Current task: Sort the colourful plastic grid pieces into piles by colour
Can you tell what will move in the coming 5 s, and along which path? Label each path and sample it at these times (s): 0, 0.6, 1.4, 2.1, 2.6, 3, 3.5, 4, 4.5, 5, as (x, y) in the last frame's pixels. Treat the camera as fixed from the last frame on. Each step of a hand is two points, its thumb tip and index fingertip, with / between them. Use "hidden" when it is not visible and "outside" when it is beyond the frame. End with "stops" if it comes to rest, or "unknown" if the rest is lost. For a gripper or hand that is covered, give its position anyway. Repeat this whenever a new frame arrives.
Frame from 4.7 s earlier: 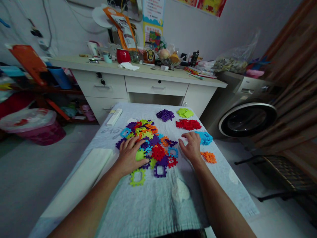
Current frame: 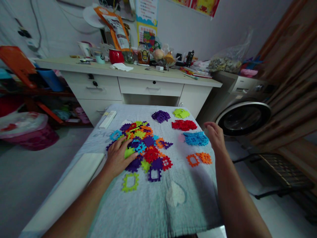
purple triangle piece: (167, 145) (167, 140) (167, 135) (160, 116) hidden hidden hidden hidden hidden hidden
solid purple piece: (149, 141) (149, 141) (149, 141) (149, 141) (149, 141) (148, 141) (148, 138) (157, 120) (158, 116) hidden

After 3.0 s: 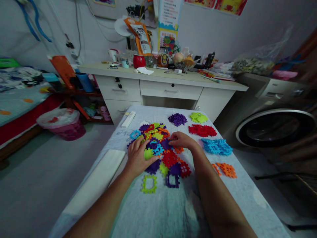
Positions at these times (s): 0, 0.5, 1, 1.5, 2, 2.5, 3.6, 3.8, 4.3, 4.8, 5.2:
solid purple piece: (166, 143) (167, 141) (175, 123) (176, 119) hidden hidden hidden hidden hidden hidden hidden
orange window grid piece: (178, 149) (178, 149) (178, 149) (178, 149) (178, 149) (179, 148) (209, 159) (227, 167) (227, 171) (229, 172) hidden
solid purple piece: (175, 169) (175, 169) (175, 169) (175, 169) (175, 169) (175, 169) (175, 169) (175, 169) (175, 169) (179, 166) (180, 163)
left hand: (156, 156)/(150, 142) (153, 153)/(149, 141) (153, 153)/(147, 142) (155, 156)/(151, 143) (157, 159)/(154, 145) (157, 160)/(155, 146) (172, 185)/(176, 164) (171, 182)/(175, 164) (171, 179)/(173, 163) (168, 176)/(169, 160) (166, 171)/(167, 158)
right hand: (171, 144)/(172, 143) (171, 142)/(173, 140) (176, 124)/(180, 125) (175, 122)/(178, 120) (179, 147)/(177, 140) (183, 146)/(181, 146) (208, 164)/(204, 153) (226, 170)/(221, 159) (225, 172)/(218, 160) (181, 172)/(177, 158) (181, 166)/(178, 160)

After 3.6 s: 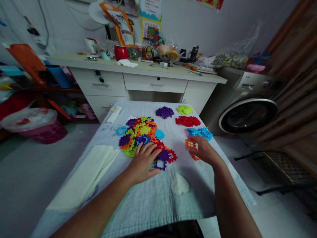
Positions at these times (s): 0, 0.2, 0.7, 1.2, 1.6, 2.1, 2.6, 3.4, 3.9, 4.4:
orange window grid piece: (191, 144) (207, 149) (206, 152) (207, 152) hidden hidden hidden hidden hidden hidden
solid purple piece: (163, 155) (163, 155) (163, 155) (166, 153) (167, 150) (173, 145) (172, 141) (165, 113) hidden hidden
left hand: (159, 170)/(162, 152) (158, 167)/(161, 151) (158, 166)/(160, 151) (155, 163)/(156, 149) (153, 159)/(154, 147) (146, 147)/(144, 140) (139, 143)/(139, 137) (140, 144)/(137, 137) stops
right hand: (191, 149)/(188, 140) (206, 153)/(202, 144) (205, 154)/(200, 145) (167, 158)/(163, 147) (167, 152)/(164, 148) (173, 145)/(174, 138) (172, 145)/(171, 137) (166, 116)/(167, 112) (164, 128)/(162, 125) (161, 153)/(160, 143)

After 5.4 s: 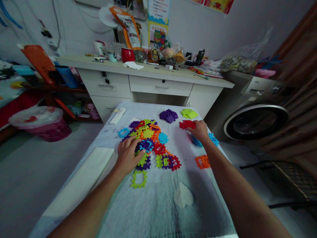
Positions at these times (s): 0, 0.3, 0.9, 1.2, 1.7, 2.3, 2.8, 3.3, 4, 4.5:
red square frame piece: (160, 149) (160, 149) (160, 149) (160, 149) (165, 146) (168, 141) (197, 120) (195, 122) hidden hidden
purple square frame piece: (166, 162) (166, 162) (166, 162) (166, 162) (166, 162) (166, 162) (166, 162) (166, 162) (168, 159) (170, 146)
right hand: (188, 128)/(192, 123) (191, 124)/(197, 121) (169, 142)/(167, 139) (162, 150)/(162, 145) (168, 144)/(168, 143) (167, 146)/(169, 138) (194, 124)/(198, 119) (194, 125)/(196, 120) (170, 167)/(165, 155) (175, 145)/(174, 151)

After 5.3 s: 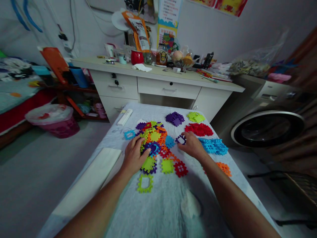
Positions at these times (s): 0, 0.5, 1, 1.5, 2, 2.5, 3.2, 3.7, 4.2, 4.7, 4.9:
purple square frame piece: (181, 139) (179, 114) (176, 116) hidden hidden hidden hidden hidden hidden hidden hidden
red window grid piece: (181, 169) (181, 169) (181, 169) (180, 167) (180, 161) (184, 156) (200, 125) (199, 127) hidden hidden hidden
left hand: (148, 148)/(146, 139) (149, 149)/(147, 140) (148, 149)/(147, 140) (153, 155)/(149, 141) (156, 165)/(154, 145) (157, 164)/(156, 148) (156, 163)/(156, 148) (157, 163)/(156, 149) (155, 159)/(155, 146) stops
right hand: (179, 144)/(181, 135) (178, 116)/(179, 113) (178, 121)/(177, 119) (178, 173)/(174, 151) (181, 168)/(177, 160) (186, 150)/(186, 155) (200, 126)/(200, 126) (199, 128)/(198, 129) (172, 145)/(171, 140) (170, 145)/(170, 138) (175, 145)/(174, 137)

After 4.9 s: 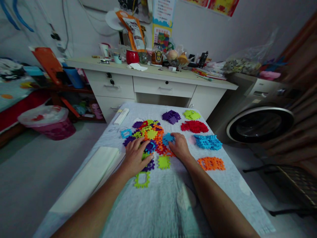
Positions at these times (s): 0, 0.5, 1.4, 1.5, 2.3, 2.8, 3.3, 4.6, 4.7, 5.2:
blue round gear piece: (169, 138) (210, 138) (211, 140) hidden hidden hidden hidden hidden hidden hidden
orange triangle piece: (169, 153) (169, 153) (169, 153) (169, 153) (170, 154) (170, 157) (192, 152) (213, 161) hidden hidden
solid lime green square piece: (164, 162) (164, 162) (164, 162) (164, 162) (164, 162) (164, 162) (164, 162) (164, 164) (164, 164) (170, 157)
left hand: (151, 154)/(150, 142) (152, 154)/(151, 142) (151, 153)/(151, 143) (151, 153)/(150, 143) (150, 152)/(151, 143) (150, 153)/(150, 143) (151, 153)/(151, 143) (150, 170)/(151, 146) (149, 172)/(151, 147) (145, 184)/(150, 148)
right hand: (171, 142)/(171, 135) (208, 140)/(210, 135) (186, 144)/(185, 141) (176, 149)/(175, 145) (173, 158)/(168, 152) (173, 161)/(171, 154) (195, 157)/(193, 150) (169, 172)/(166, 159) (164, 175)/(162, 159) (173, 154)/(170, 157)

